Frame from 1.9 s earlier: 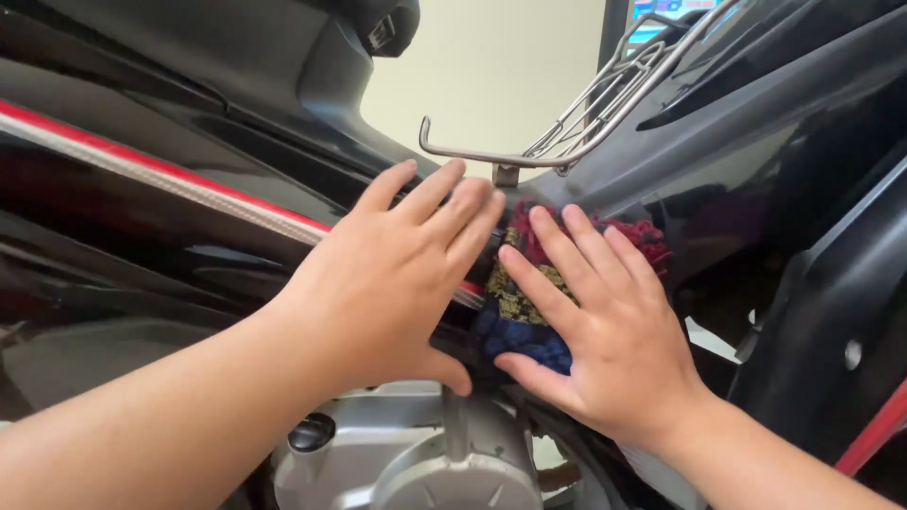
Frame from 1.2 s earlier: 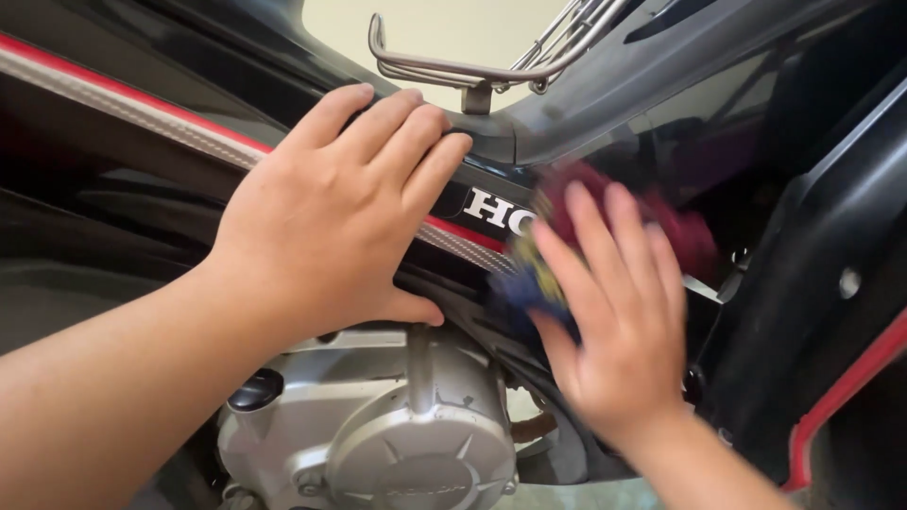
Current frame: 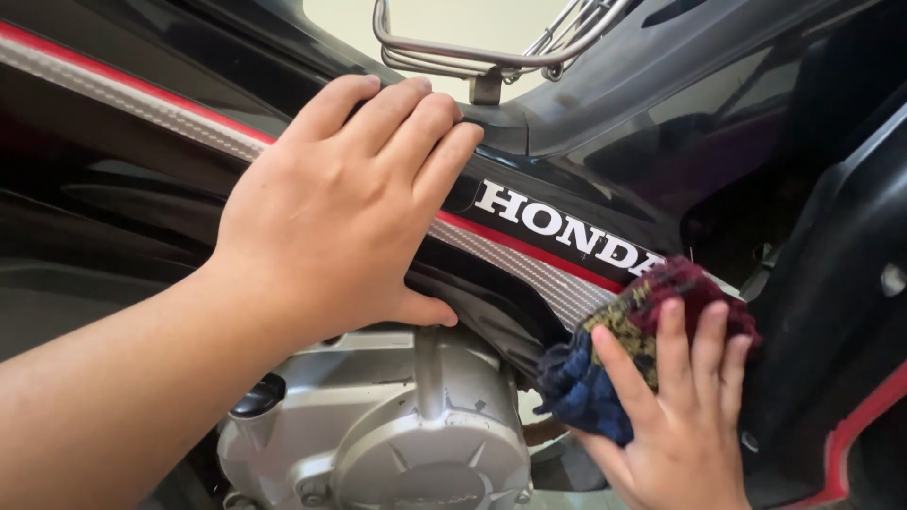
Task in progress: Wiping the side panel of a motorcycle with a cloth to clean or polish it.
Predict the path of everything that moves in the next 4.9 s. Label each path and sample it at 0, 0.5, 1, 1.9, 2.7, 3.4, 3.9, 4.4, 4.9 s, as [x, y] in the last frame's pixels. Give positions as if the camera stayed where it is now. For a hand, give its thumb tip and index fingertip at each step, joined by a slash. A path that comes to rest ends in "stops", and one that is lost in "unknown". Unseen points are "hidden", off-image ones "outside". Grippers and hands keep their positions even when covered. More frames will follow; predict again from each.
red, yellow and blue knitted cloth: [645, 350] [652, 367] [650, 365] [590, 217] [649, 374] [591, 244] [614, 271] [619, 291] [637, 330]
right hand: [567, 426]/[600, 334] [606, 424]/[597, 359] [599, 420]/[577, 357] [546, 309]/[507, 194] [613, 432]/[578, 370] [561, 318]/[507, 233] [576, 362]/[529, 257] [548, 357]/[548, 273] [582, 389]/[563, 318]

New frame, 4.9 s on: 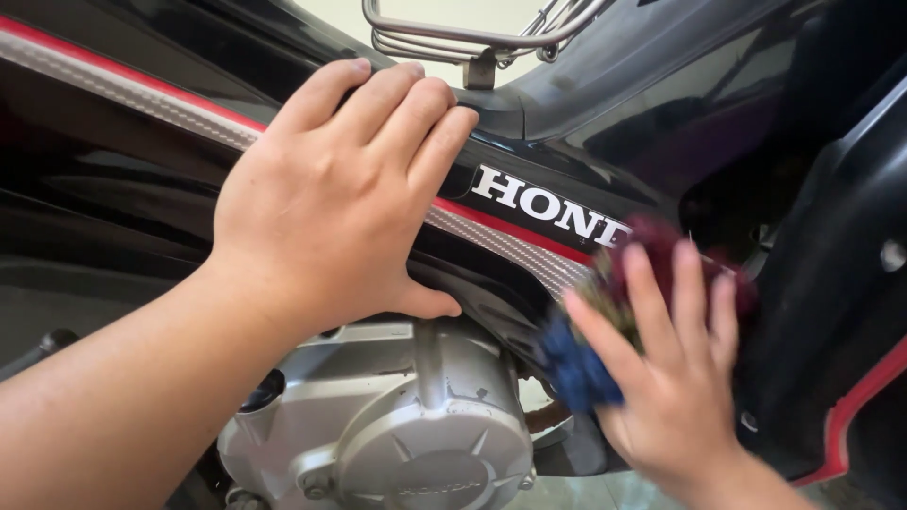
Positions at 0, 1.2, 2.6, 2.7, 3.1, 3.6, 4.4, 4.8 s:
red, yellow and blue knitted cloth: [645, 312] [593, 217] [656, 345] [652, 337] [651, 338] [648, 278] [605, 252] [644, 356]
right hand: [589, 371]/[571, 301] [478, 312]/[496, 194] [603, 408]/[592, 333] [598, 394]/[586, 319] [590, 397]/[601, 314] [583, 340]/[583, 256] [552, 307]/[522, 229] [607, 428]/[576, 345]

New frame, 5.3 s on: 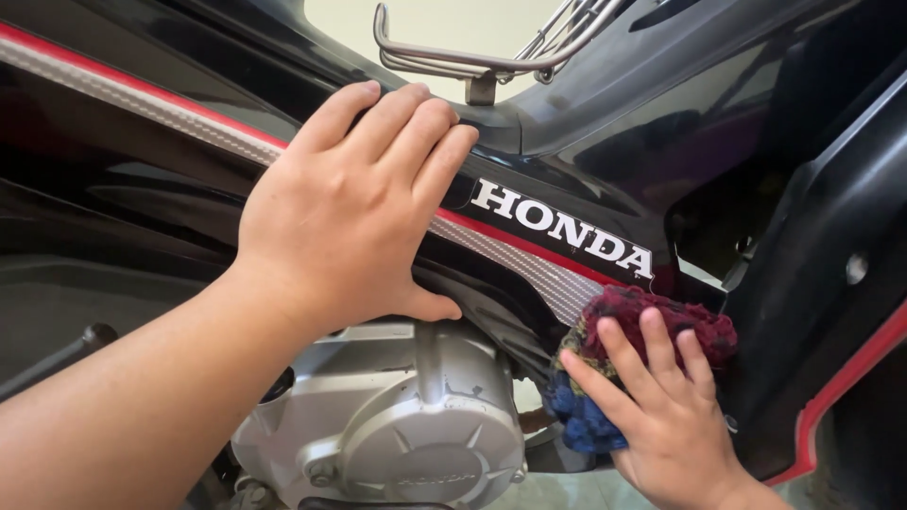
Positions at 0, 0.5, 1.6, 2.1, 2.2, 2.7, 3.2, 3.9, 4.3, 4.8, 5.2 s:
red, yellow and blue knitted cloth: [642, 366] [647, 370] [633, 314] [635, 327] [596, 242] [610, 264] [619, 303] [571, 245] [588, 253] [614, 288] [643, 353]
right hand: [616, 416]/[568, 360] [607, 431]/[581, 361] [581, 391]/[591, 276] [568, 382]/[586, 297] [541, 303]/[526, 205] [560, 324]/[533, 240] [575, 367]/[543, 288] [561, 321]/[486, 243] [560, 351]/[504, 237] [578, 362]/[532, 278] [604, 421]/[579, 339]

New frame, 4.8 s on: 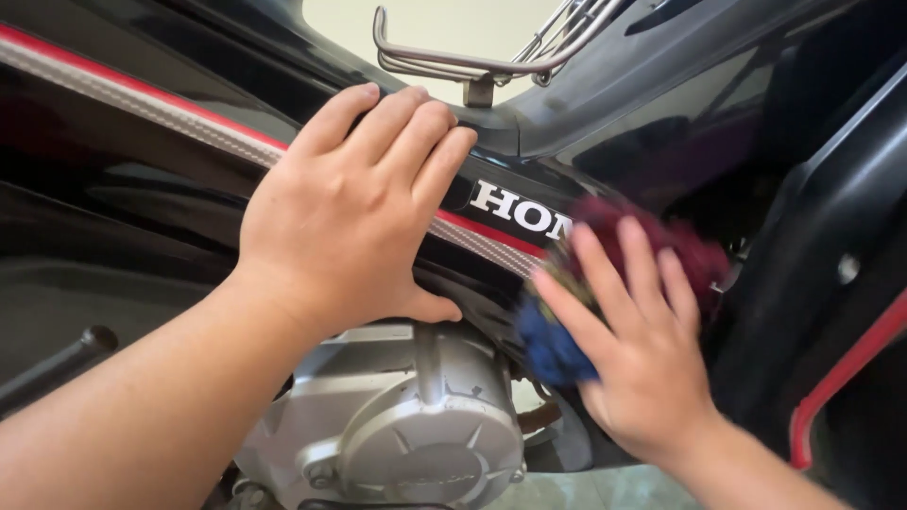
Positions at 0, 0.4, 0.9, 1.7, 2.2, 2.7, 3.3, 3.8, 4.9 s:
red, yellow and blue knitted cloth: [618, 288] [647, 351] [642, 333] [573, 214] [582, 238] [591, 276] [601, 250] [612, 249] [567, 211]
right hand: [582, 361]/[538, 278] [608, 419]/[583, 338] [597, 394]/[581, 317] [544, 288]/[495, 189] [544, 313]/[498, 219] [554, 352]/[507, 265] [559, 332]/[522, 229] [552, 305]/[543, 221] [519, 277]/[488, 178]

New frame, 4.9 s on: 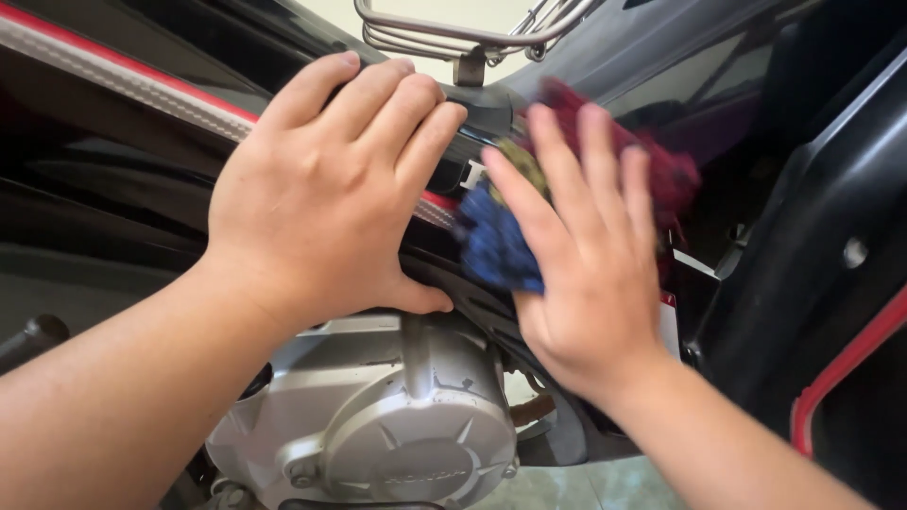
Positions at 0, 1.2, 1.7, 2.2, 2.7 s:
red, yellow and blue knitted cloth: [574, 191] [586, 218] [529, 222] [549, 215] [558, 189]
left hand: [430, 298]/[444, 110] [433, 301]/[444, 114] [431, 259]/[439, 118] [434, 299]/[437, 118] [429, 302]/[440, 118]
right hand: [522, 262]/[492, 156] [568, 320]/[509, 213] [510, 311]/[436, 220] [524, 301]/[455, 205] [536, 265]/[474, 164]

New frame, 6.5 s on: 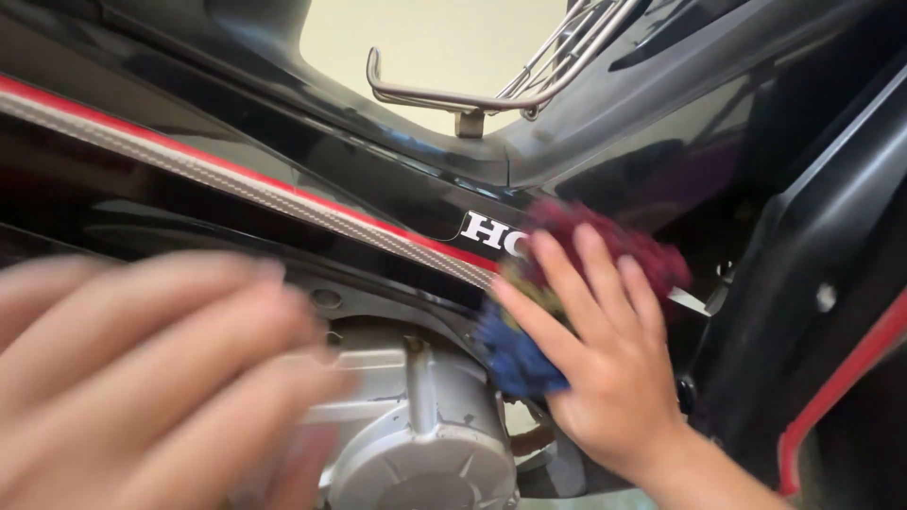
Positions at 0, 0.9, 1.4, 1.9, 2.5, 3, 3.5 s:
red, yellow and blue knitted cloth: [578, 295] [529, 248] [568, 266] [618, 275] [593, 243] [591, 282] [597, 349]
right hand: [559, 376]/[500, 292] [519, 317]/[454, 241] [553, 354]/[492, 260] [565, 348]/[548, 259] [550, 331]/[528, 224] [545, 365]/[513, 267] [575, 434]/[513, 341]

